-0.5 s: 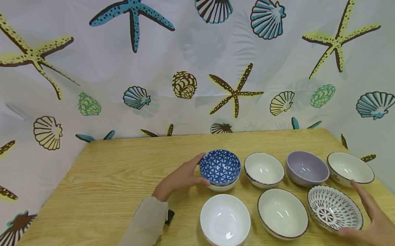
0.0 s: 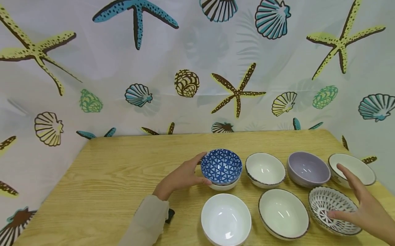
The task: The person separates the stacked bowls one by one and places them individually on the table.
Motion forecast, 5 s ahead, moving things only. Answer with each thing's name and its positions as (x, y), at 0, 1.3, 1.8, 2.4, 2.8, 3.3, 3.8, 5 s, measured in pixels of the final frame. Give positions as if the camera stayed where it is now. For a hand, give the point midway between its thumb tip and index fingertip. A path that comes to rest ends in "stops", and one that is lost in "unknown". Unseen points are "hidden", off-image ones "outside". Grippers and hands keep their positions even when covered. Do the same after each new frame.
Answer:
blue patterned bowl: (222, 167) (222, 167) (222, 167) (222, 168) (221, 167) (222, 167) (221, 167) (227, 160)
right hand: (307, 180) (242, 151) (225, 157) (215, 160) (213, 163) (213, 161) (213, 160) (218, 153)

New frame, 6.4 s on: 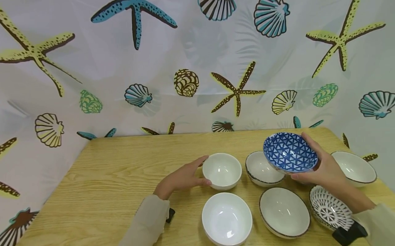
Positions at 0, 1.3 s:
blue patterned bowl: (291, 154) (341, 167)
right hand: (277, 150) (322, 164)

